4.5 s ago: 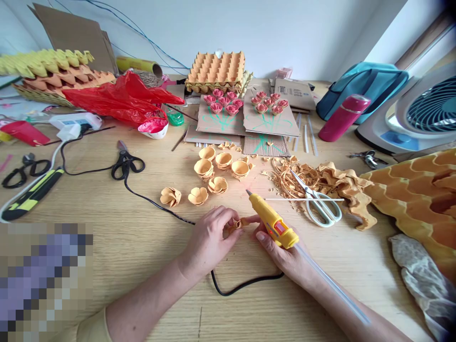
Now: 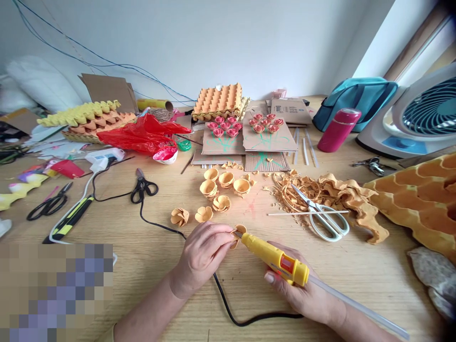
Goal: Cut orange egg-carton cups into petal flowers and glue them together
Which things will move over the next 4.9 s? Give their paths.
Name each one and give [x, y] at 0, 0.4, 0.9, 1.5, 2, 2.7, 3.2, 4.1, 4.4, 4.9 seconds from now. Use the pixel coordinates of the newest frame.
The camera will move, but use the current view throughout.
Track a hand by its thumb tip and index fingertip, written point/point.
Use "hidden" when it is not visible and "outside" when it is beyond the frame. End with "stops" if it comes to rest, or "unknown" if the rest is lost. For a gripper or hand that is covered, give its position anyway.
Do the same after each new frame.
yellow hot glue gun: [276, 258] [276, 257] [274, 258] [273, 257] [272, 259] [288, 234] [281, 234] [271, 235] stops
orange egg-carton rosebud: [238, 235] [238, 234] [238, 235] [237, 234] [237, 233] [240, 237] [252, 252] [249, 256] [249, 256] [246, 251]
left hand: [228, 240]/[235, 240] [229, 239]/[235, 239] [229, 238]/[235, 241] [228, 238]/[234, 240] [228, 237]/[234, 240] [233, 239]/[237, 241] [247, 253]/[250, 253] [245, 260]/[249, 257] [245, 260]/[249, 257] [244, 254]/[247, 255]
right hand: [265, 273]/[266, 279] [264, 271]/[264, 276] [263, 272]/[263, 276] [263, 271]/[262, 274] [261, 270]/[268, 277] [270, 243]/[266, 244] unknown

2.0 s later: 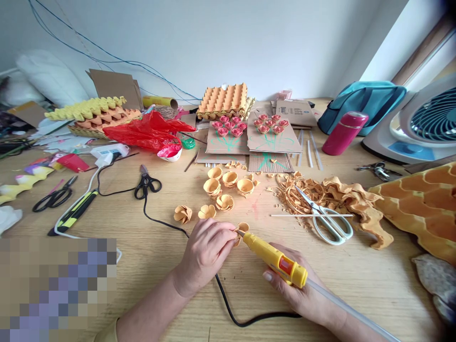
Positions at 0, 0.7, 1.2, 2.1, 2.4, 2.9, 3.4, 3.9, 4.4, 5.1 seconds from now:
yellow hot glue gun: [275, 259] [293, 235] [285, 235] [274, 236] stops
orange egg-carton rosebud: [240, 233] [243, 237] [255, 252] [251, 255] [251, 256] [249, 250] [255, 255] stops
left hand: [232, 236]/[237, 240] [236, 238]/[241, 240] [250, 253]/[253, 253] [247, 260]/[252, 256] [247, 260]/[252, 257] [246, 253]/[249, 254] [252, 256]/[254, 254] [252, 257]/[256, 258] stops
right hand: [264, 270]/[271, 277] [274, 244]/[269, 245] unknown

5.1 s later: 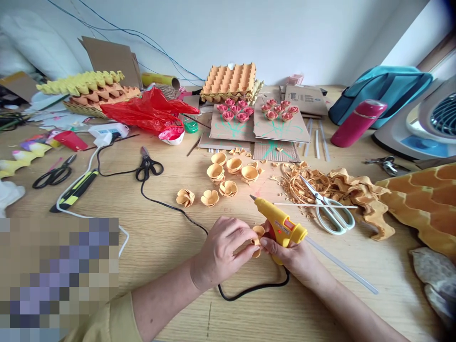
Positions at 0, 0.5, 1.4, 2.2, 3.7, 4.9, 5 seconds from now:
left hand: [256, 242]/[258, 242] [250, 244]/[256, 234] [254, 242]/[259, 243] [256, 242]/[259, 241] [253, 240]/[253, 241] [238, 230]/[237, 232] [235, 224]/[231, 228]

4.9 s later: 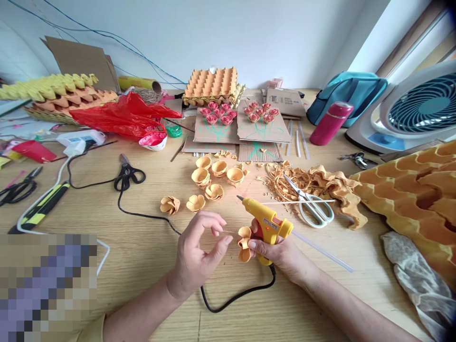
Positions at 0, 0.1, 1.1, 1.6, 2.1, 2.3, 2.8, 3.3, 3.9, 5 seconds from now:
yellow hot glue gun: [266, 221] [266, 221] [273, 218] [274, 217] [268, 221] [268, 220] [269, 222] [273, 225] [271, 238] [271, 238]
orange egg-carton rosebud: [244, 244] [244, 244] [249, 240] [251, 239] [246, 244] [245, 245] [244, 242] [234, 232] [224, 220] [224, 220]
left hand: [224, 235]/[222, 237] [221, 228]/[217, 233] [222, 222]/[215, 222] [232, 236]/[238, 213] [250, 253]/[249, 238] [246, 253]/[245, 242] [245, 250]/[247, 235] [235, 238]/[240, 227] [223, 224]/[227, 212] [223, 226]/[228, 214]
right hand: [250, 245]/[255, 234] [249, 246]/[255, 235] [253, 239]/[259, 231] [255, 237]/[259, 230] [251, 243]/[255, 235] [252, 244]/[256, 235] [249, 247]/[254, 238] [256, 236]/[260, 242] [260, 248]/[261, 258] [255, 247]/[259, 251]

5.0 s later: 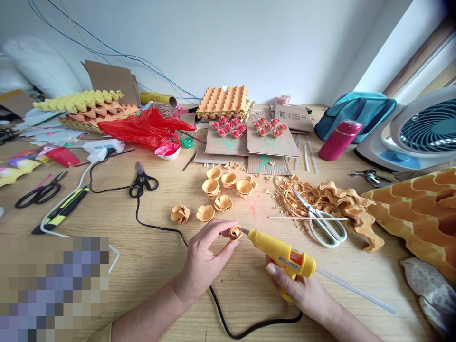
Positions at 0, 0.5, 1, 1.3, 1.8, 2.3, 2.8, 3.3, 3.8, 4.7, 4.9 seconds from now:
yellow hot glue gun: [281, 255] [280, 259] [281, 259] [282, 261] [281, 260] [281, 260] [285, 241] [279, 238] stops
orange egg-carton rosebud: [234, 233] [235, 233] [235, 233] [235, 232] [235, 232] [235, 233] [242, 240] [253, 256] [254, 263] stops
left hand: [233, 238]/[238, 227] [232, 238]/[238, 229] [235, 239]/[238, 229] [234, 238]/[238, 227] [235, 238]/[239, 228] [234, 238]/[238, 228] [240, 247]/[245, 235] [254, 261]/[254, 256] [256, 267]/[256, 264] [256, 265]/[259, 262] [255, 264]/[259, 260]
right hand: [266, 263]/[269, 268] [263, 267]/[271, 277] [263, 266]/[275, 276] [264, 268]/[273, 278] [264, 266]/[273, 277] [264, 267]/[277, 277] [264, 248]/[271, 257] [262, 258]/[266, 253] stops

